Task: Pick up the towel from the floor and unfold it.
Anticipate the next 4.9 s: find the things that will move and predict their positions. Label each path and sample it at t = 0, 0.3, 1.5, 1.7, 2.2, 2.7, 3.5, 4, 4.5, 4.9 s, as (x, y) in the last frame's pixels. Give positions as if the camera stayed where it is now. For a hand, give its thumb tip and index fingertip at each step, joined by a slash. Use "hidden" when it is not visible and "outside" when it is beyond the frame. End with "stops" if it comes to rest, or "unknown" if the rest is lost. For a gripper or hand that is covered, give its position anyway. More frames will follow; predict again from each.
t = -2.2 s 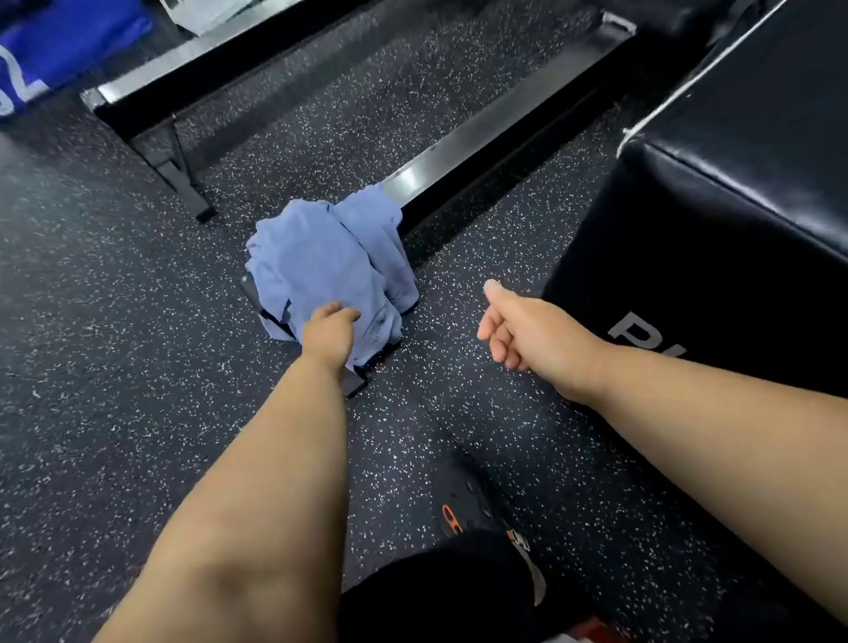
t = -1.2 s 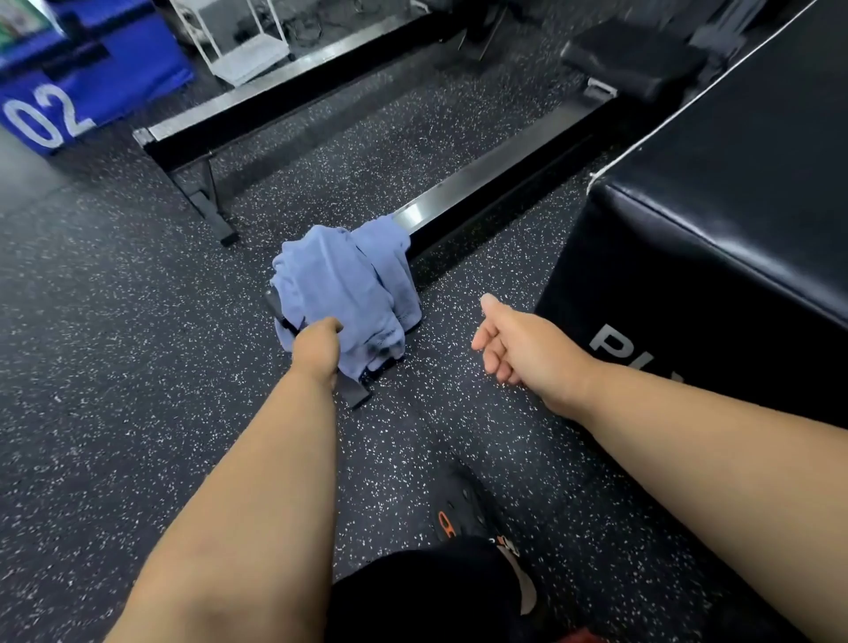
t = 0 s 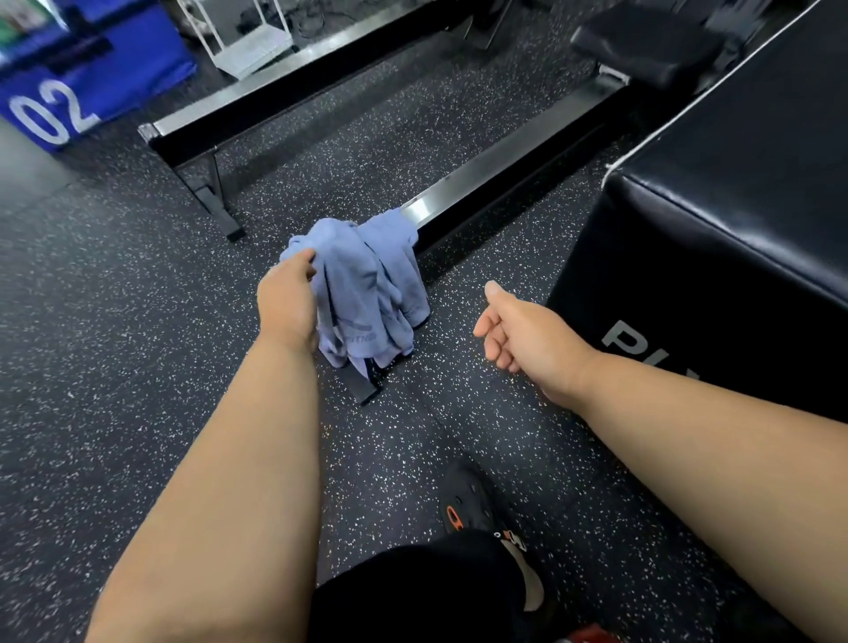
light blue towel: (347, 281) (360, 278) (360, 224) (397, 203) (664, 422) outside hidden hidden hidden hidden
left hand: (311, 250)/(319, 260) (350, 291)/(340, 296) (327, 161)/(339, 154) (341, 155)/(371, 122) (733, 303)/(797, 187) unknown
right hand: (488, 284)/(476, 334) (510, 286)/(493, 340) (508, 266)/(491, 318) (544, 256)/(518, 305) (830, 367)/(683, 358) unknown

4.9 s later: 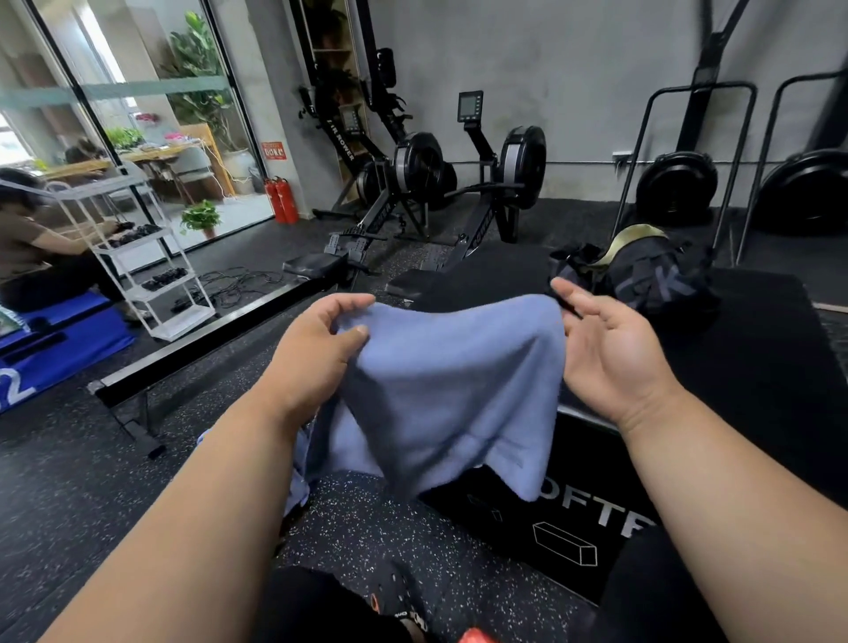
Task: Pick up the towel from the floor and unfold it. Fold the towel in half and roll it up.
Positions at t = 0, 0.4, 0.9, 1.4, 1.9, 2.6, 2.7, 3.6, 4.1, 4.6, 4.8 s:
light blue towel: (448, 384) (438, 402) (441, 392) (469, 391) (495, 398) (540, 391) (548, 390) (568, 375) (566, 374) (562, 372) (558, 367)
left hand: (363, 330)/(372, 301) (365, 331)/(372, 293) (345, 320)/(351, 304) (371, 318)/(380, 304) (406, 308)/(415, 292) (446, 318)/(445, 306) (460, 317)/(458, 305) (505, 356)/(494, 355) (499, 395)/(483, 403) (482, 387)/(469, 401) (480, 368)/(465, 382)
right hand: (568, 301)/(547, 292) (552, 318)/(532, 314) (528, 327)/(521, 320) (574, 333)/(575, 313) (601, 347)/(589, 324) (657, 341)/(669, 322) (668, 340)/(679, 324) (642, 375)/(641, 370) (640, 416)/(651, 417) (647, 412)/(651, 422) (648, 398)/(652, 408)

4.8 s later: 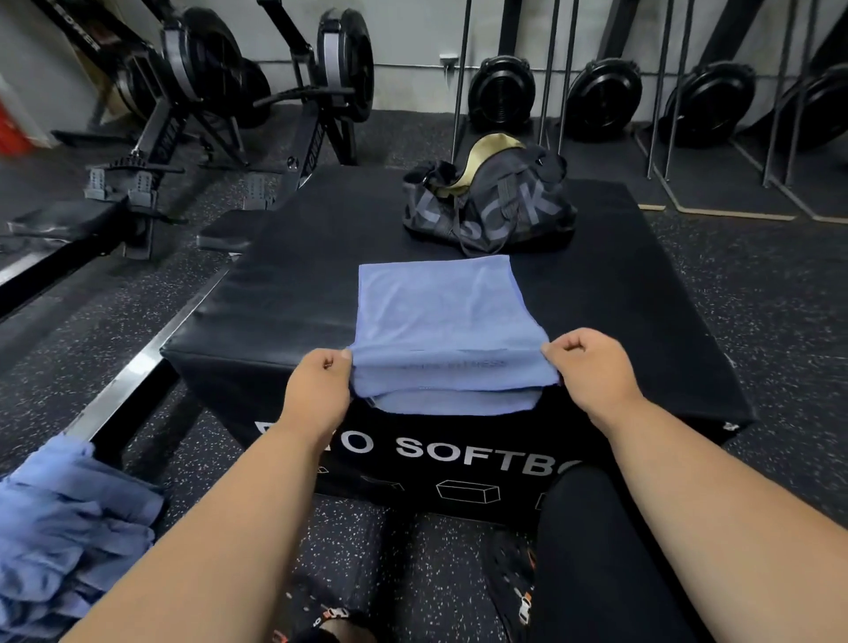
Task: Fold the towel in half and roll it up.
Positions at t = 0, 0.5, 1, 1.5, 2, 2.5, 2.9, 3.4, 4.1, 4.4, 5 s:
light blue towel: (445, 331) (439, 338) (439, 340) (438, 348) (441, 357) (447, 360) (437, 379) (432, 489) outside (443, 611) (471, 619)
left hand: (348, 353)/(330, 378) (367, 380)/(361, 377) (373, 387)/(367, 394) (352, 386)/(353, 404) (363, 412)/(371, 412) (362, 410)/(372, 408) (349, 396)/(338, 379) (407, 433)/(388, 397) (428, 519)/(401, 476) (445, 524)/(426, 486) (464, 532)/(434, 474)
right hand: (546, 347)/(551, 357) (531, 378)/(530, 354) (534, 388)/(551, 397) (528, 374)/(542, 380) (530, 396)/(534, 399) (545, 405)/(551, 402) (516, 391)/(529, 367) (443, 415)/(436, 414) (431, 508)/(431, 493) (455, 496)/(433, 478) (464, 514)/(455, 484)

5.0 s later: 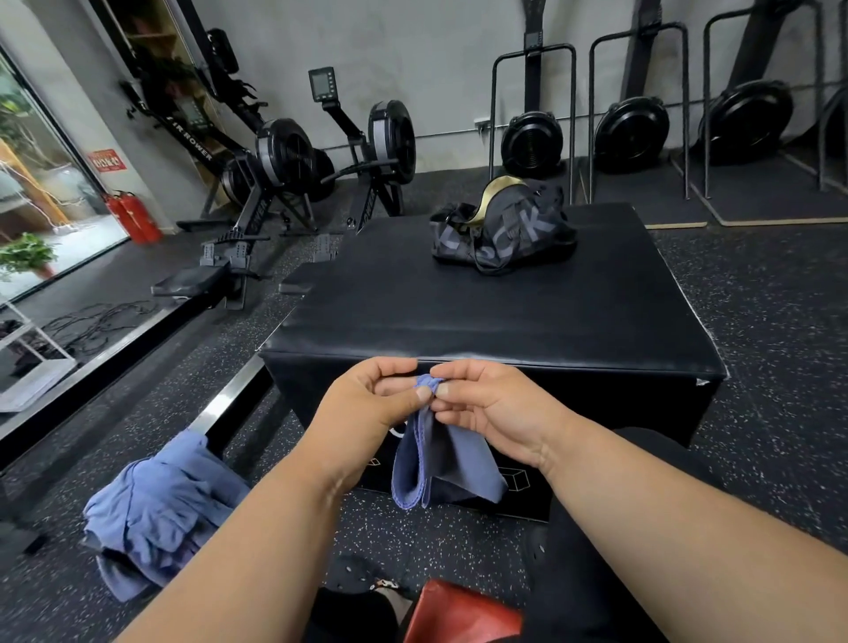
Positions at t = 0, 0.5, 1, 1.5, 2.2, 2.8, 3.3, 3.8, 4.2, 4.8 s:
light blue towel: (440, 453) (445, 454) (400, 425) (387, 371) (396, 355) (395, 340) (403, 356) (469, 366) (488, 315) (474, 326)
left hand: (430, 394)/(417, 369) (442, 400)/(419, 372) (370, 355)/(379, 334) (328, 270)/(366, 257) (357, 255)/(380, 233) (363, 234)/(376, 215) (321, 270)/(319, 255) (354, 351)/(361, 330) (383, 313)/(389, 297) (480, 331)/(463, 309)
right hand: (436, 394)/(431, 377) (436, 384)/(434, 383) (441, 406)/(431, 390) (440, 426)/(436, 396) (433, 438)/(439, 422) (427, 453)/(434, 427) (514, 389)/(503, 374) (567, 328)/(568, 310) (573, 258)/(573, 243) (490, 319)/(496, 301)

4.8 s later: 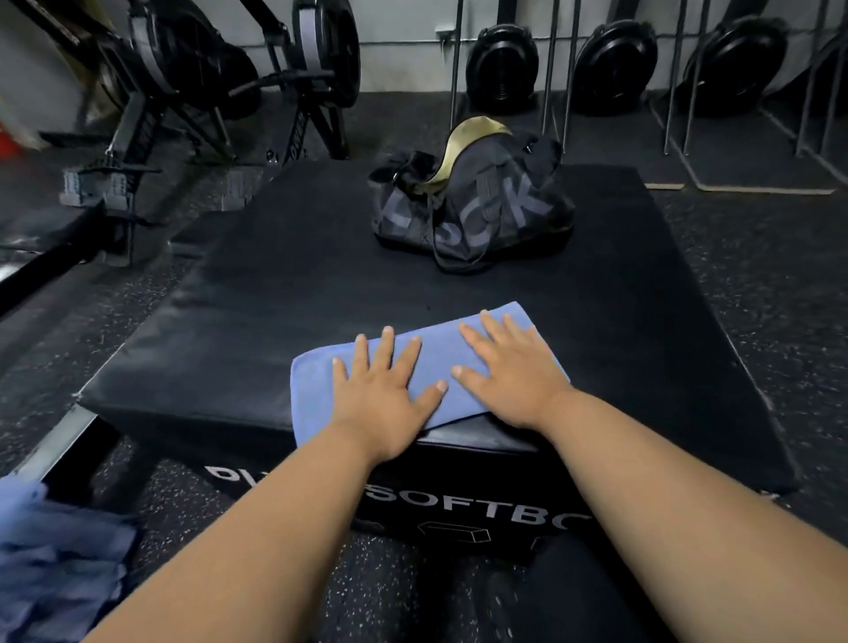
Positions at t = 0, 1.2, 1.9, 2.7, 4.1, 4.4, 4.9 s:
light blue towel: (431, 369) (427, 339) (428, 343) (423, 355) (485, 372) stops
left hand: (440, 383)/(414, 337) (403, 361)/(350, 328) (293, 393)/(295, 368) (324, 435)/(337, 368) (442, 393)/(410, 424) (457, 398)/(449, 377) (452, 447)/(453, 388)
right hand: (456, 366)/(463, 323) (488, 290)/(482, 253) (349, 425)/(359, 357) (357, 444)/(347, 419) (528, 396)/(530, 389) (527, 394)/(532, 388) (537, 400)/(525, 390)

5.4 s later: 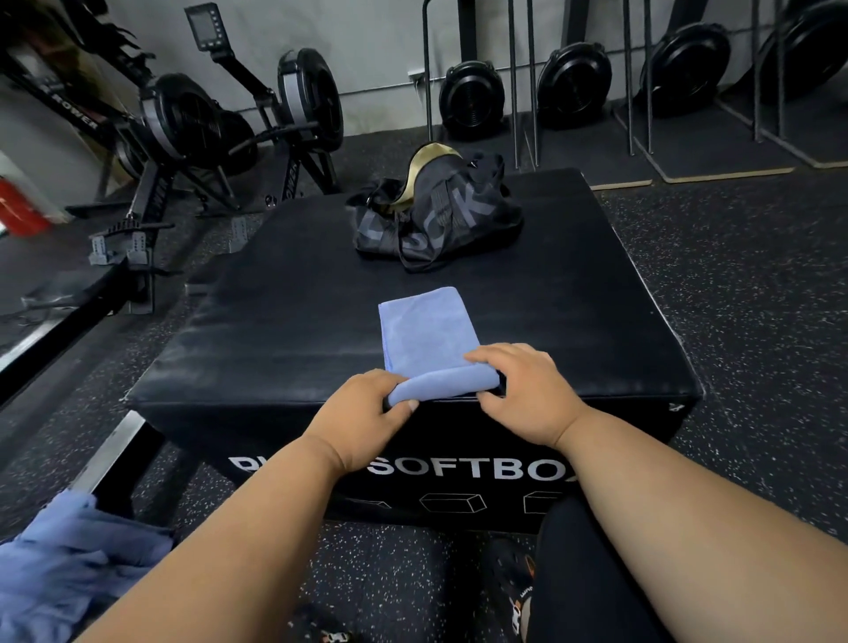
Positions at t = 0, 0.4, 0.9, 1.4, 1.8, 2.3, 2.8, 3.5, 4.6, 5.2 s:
light blue towel: (433, 347) (430, 346) (431, 343) (430, 343) (430, 344) (431, 358) (430, 354) (428, 360) (521, 315) (585, 270)
left hand: (410, 398)/(416, 397) (392, 365)/(394, 360) (401, 342)/(387, 327) (429, 397)/(419, 344) (408, 369)/(411, 358) (389, 346)/(386, 362) (398, 330)/(392, 322) (392, 345)/(386, 344) (434, 341)/(437, 338) (448, 338)/(427, 313)
right hand: (484, 389)/(464, 361) (470, 354)/(472, 331) (472, 339)/(473, 323) (459, 363)/(451, 341) (471, 358)/(462, 336) (462, 321)/(464, 321) (446, 331)/(436, 317) (449, 334)/(440, 321) (495, 335)/(496, 307) (559, 288)/(564, 252)

